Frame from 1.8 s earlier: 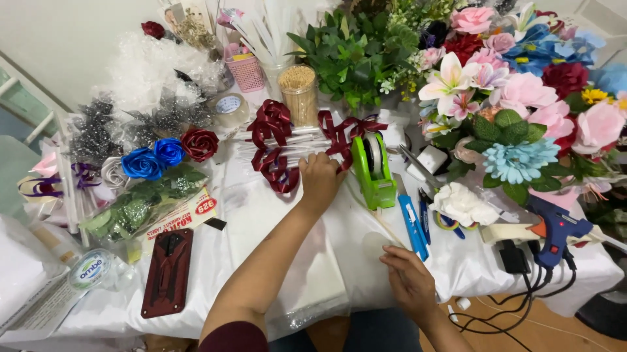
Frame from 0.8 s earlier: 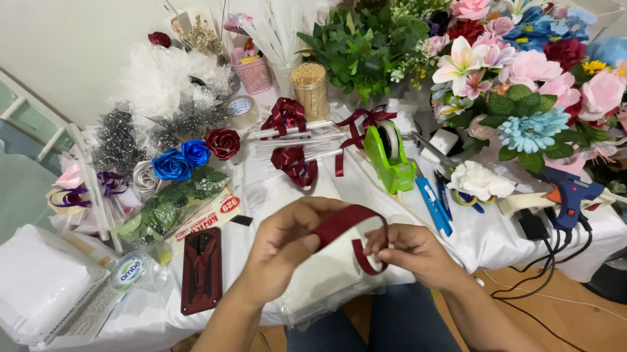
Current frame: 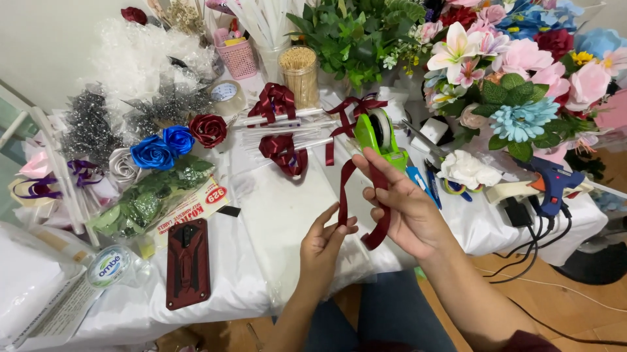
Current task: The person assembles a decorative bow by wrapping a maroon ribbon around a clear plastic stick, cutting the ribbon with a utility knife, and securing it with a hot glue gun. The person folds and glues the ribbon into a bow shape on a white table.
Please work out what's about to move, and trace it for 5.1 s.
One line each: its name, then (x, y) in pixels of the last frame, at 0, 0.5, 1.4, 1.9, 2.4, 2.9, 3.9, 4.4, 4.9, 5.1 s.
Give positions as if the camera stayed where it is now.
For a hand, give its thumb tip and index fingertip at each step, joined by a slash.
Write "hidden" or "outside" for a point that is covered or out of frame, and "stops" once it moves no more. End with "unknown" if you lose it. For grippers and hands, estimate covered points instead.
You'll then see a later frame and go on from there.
maroon satin ribbon strip: (361, 164) (369, 194) (374, 239) (371, 234) (367, 227) (370, 223) (361, 221) (358, 220) (334, 209) (323, 211)
left hand: (344, 227)/(338, 204) (351, 237)/(358, 246) (334, 267)/(346, 267) (324, 258)/(333, 254) (319, 255)/(329, 246) (324, 259)/(329, 253) (368, 228)/(366, 227) (365, 225)/(362, 219) (327, 192)/(330, 195) (308, 189)/(309, 191)
right hand: (376, 194)/(367, 153) (376, 174)/(375, 146) (422, 206)/(406, 189) (418, 212)/(404, 201) (411, 200)/(397, 183) (415, 197)/(412, 161) (369, 219)/(354, 190) (373, 214)/(354, 188) (342, 228)/(328, 214) (346, 228)/(333, 224)

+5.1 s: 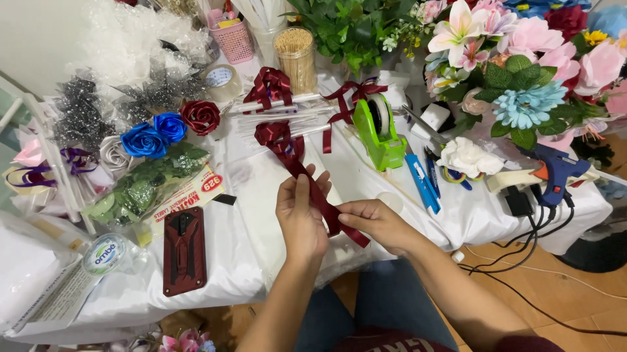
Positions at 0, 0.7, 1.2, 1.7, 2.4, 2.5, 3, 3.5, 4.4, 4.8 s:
maroon satin ribbon strip: (319, 199) (301, 204) (299, 204) (301, 199) (302, 199) (302, 199) (320, 194) (336, 198) (339, 193) (348, 197)
blue utility knife: (422, 182) (422, 182) (422, 182) (422, 182) (422, 182) (422, 182) (422, 182) (409, 155) (392, 211) (400, 220)
left hand: (303, 178)/(305, 179) (272, 183)/(273, 186) (267, 186)/(268, 188) (269, 185)/(271, 180) (268, 184)/(270, 177) (268, 183)/(271, 177) (320, 197)/(330, 199) (336, 200)/(344, 201) (337, 199)/(346, 202) (343, 203)/(351, 208)
right hand: (343, 216)/(330, 212) (340, 219)/(331, 202) (339, 230)/(337, 205) (343, 226)/(338, 212) (348, 221)/(341, 214) (348, 222)/(341, 214) (429, 184)/(425, 178) (416, 181)/(424, 159) (408, 237)/(386, 220) (413, 239)/(391, 227)

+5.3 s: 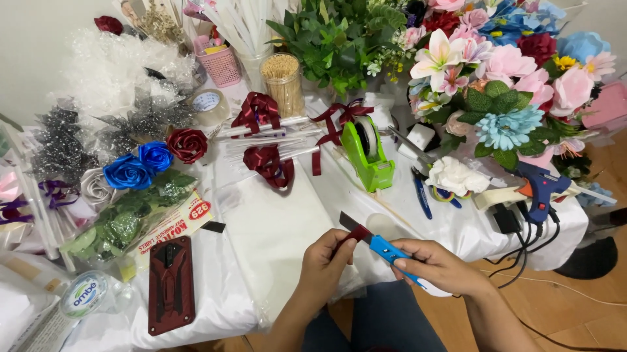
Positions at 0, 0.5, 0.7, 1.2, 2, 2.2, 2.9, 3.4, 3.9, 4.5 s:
maroon satin ribbon strip: (357, 235) (357, 236) (357, 239) (307, 223) (314, 220) (310, 221) (289, 232) (300, 230) (341, 238) (346, 235)
blue utility knife: (391, 254) (384, 254) (385, 256) (436, 198) (427, 196) stops
left hand: (352, 242)/(355, 247) (351, 242)/(352, 253) (349, 243)/(350, 254) (304, 227)/(308, 246) (308, 219)/(319, 206) (302, 219)/(305, 202) (272, 228)/(271, 216) (302, 233)/(306, 214) (330, 253)/(321, 222) (325, 240)/(326, 226)
right hand: (397, 263)/(377, 256) (390, 262)/(375, 262) (391, 264)/(376, 265) (435, 210)/(431, 189) (325, 251)/(320, 233) (325, 251)/(320, 229) (363, 193)/(363, 188) (328, 254)/(319, 233) (350, 253)/(349, 252) (353, 246)/(352, 235)

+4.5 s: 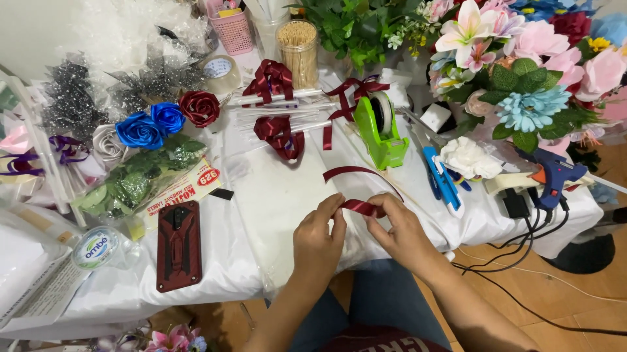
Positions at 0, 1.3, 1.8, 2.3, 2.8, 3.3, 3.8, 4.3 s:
maroon satin ribbon strip: (360, 206) (324, 218) (346, 206) (372, 206) (365, 207) (368, 194) (368, 201) (363, 204)
left hand: (338, 210)/(340, 196) (323, 224)/(321, 215) (335, 242)/(357, 210) (363, 240)/(378, 215) (361, 231)/(374, 213) (367, 219)/(366, 191) (375, 215)/(382, 204) (377, 218)/(377, 213)
right hand: (365, 219)/(365, 208) (328, 217)/(326, 211) (358, 196)/(357, 194) (386, 196)/(384, 195) (385, 204)/(382, 198) (385, 199)/(386, 193) (384, 198)/(382, 194) (375, 204)/(363, 199)

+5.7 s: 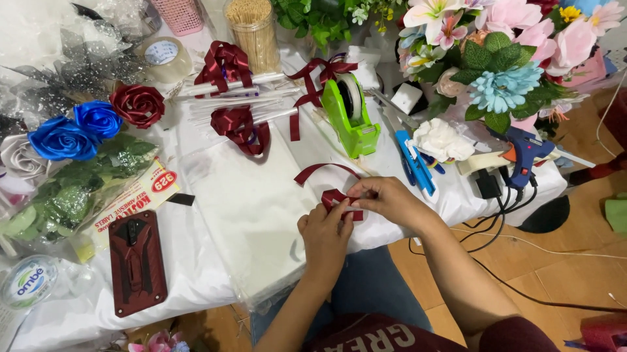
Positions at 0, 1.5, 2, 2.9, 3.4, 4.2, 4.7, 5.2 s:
dark blue hot glue gun: (526, 154) (536, 167) (431, 195) (400, 196) (398, 198) (403, 182) (401, 208) (398, 208)
right hand: (351, 206)/(349, 198) (532, 181)/(532, 181) (437, 213)/(438, 213) (408, 215)/(405, 208) (405, 217)/(409, 210) (408, 199)/(413, 198) (410, 228)/(407, 222) (408, 227)/(407, 222)

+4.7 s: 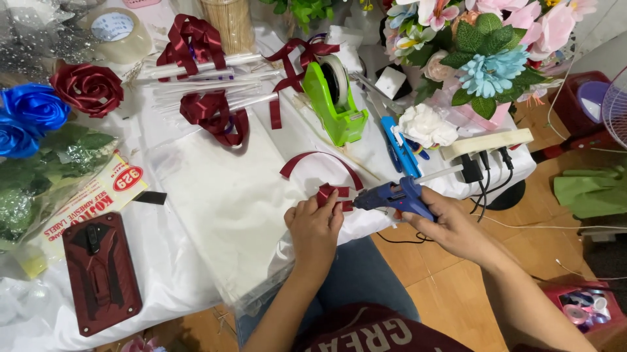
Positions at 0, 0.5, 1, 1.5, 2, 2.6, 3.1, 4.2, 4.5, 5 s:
maroon satin ribbon strip: (332, 196) (331, 195) (332, 196) (331, 195) (332, 195) (329, 195) (328, 194) (299, 197) stops
dark blue hot glue gun: (398, 198) (396, 198) (397, 199) (395, 201) (410, 176) (515, 141) (493, 133) (513, 150) stops
left hand: (339, 202)/(334, 195) (340, 204)/(335, 194) (340, 204)/(335, 194) (341, 203)/(336, 195) (341, 204)/(336, 194) (336, 206)/(336, 193) (336, 207)/(334, 191) (321, 205)/(307, 186) (326, 205)/(312, 184) (312, 209)/(307, 186)
right hand: (405, 217)/(400, 210) (402, 216)/(401, 210) (402, 216)/(406, 214) (404, 219)/(410, 215) (411, 199)/(425, 196) (509, 153)/(523, 157) (499, 141)/(505, 148) (331, 216)/(330, 213) (332, 207)/(332, 207) (325, 210)/(327, 209)

